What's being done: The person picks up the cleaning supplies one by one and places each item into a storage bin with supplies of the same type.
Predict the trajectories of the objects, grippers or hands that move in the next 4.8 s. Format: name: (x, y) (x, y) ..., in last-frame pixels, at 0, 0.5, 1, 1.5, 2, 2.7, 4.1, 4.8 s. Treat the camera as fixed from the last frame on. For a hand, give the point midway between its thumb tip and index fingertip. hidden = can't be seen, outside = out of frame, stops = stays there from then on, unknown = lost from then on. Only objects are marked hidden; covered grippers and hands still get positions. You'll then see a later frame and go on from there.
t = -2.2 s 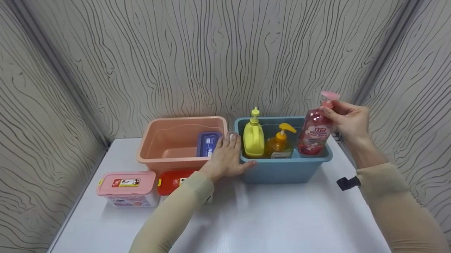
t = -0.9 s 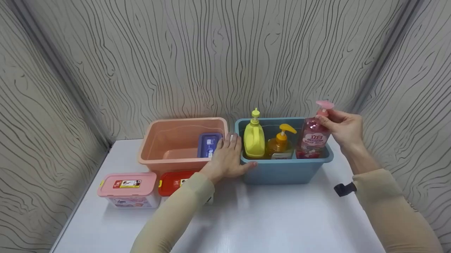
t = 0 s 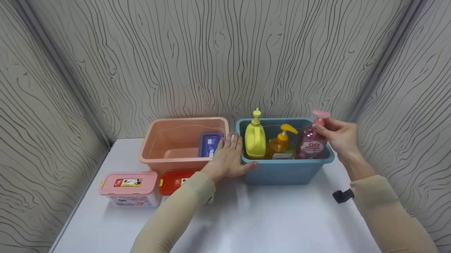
pink soap pump bottle: (313, 143) (310, 146) (309, 148) (308, 149) (307, 150) stops
right hand: (322, 127) (319, 131) (317, 135) (316, 139) (315, 142) (312, 147) (309, 153) (311, 153)

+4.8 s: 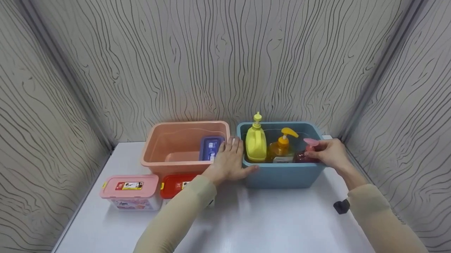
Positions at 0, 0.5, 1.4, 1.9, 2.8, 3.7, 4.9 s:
right hand: (311, 156) (313, 155) (321, 150) (325, 147) (309, 152) (279, 162) (246, 171)

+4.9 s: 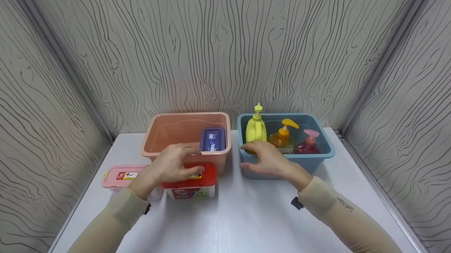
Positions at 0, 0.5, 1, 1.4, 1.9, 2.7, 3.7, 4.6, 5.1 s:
left hand: (210, 167) (205, 180) (204, 185) (202, 185) (201, 187) (205, 188) (206, 188) (205, 188) (202, 186)
right hand: (246, 162) (238, 164) (232, 167) stops

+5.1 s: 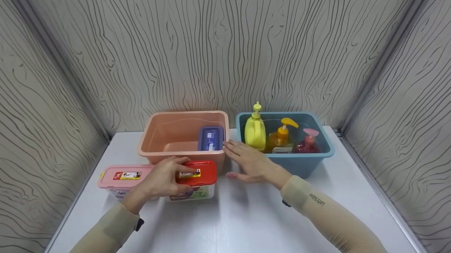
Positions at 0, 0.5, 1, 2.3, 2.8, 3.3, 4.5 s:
detergent box with red lid: (189, 181) (188, 178) (185, 173) (181, 152) (181, 145) (181, 140) (175, 129)
left hand: (201, 186) (199, 183) (196, 177) (190, 156) (191, 148) (192, 141) (187, 129)

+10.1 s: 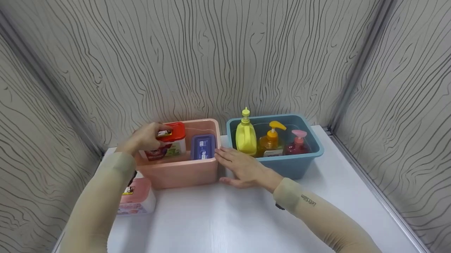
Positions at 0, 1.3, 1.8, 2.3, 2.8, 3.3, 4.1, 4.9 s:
detergent box with red lid: (163, 143) (168, 146) (170, 147) (170, 147) (171, 148) stops
left hand: (174, 142) (178, 146) (179, 148) (180, 149) (181, 150) stops

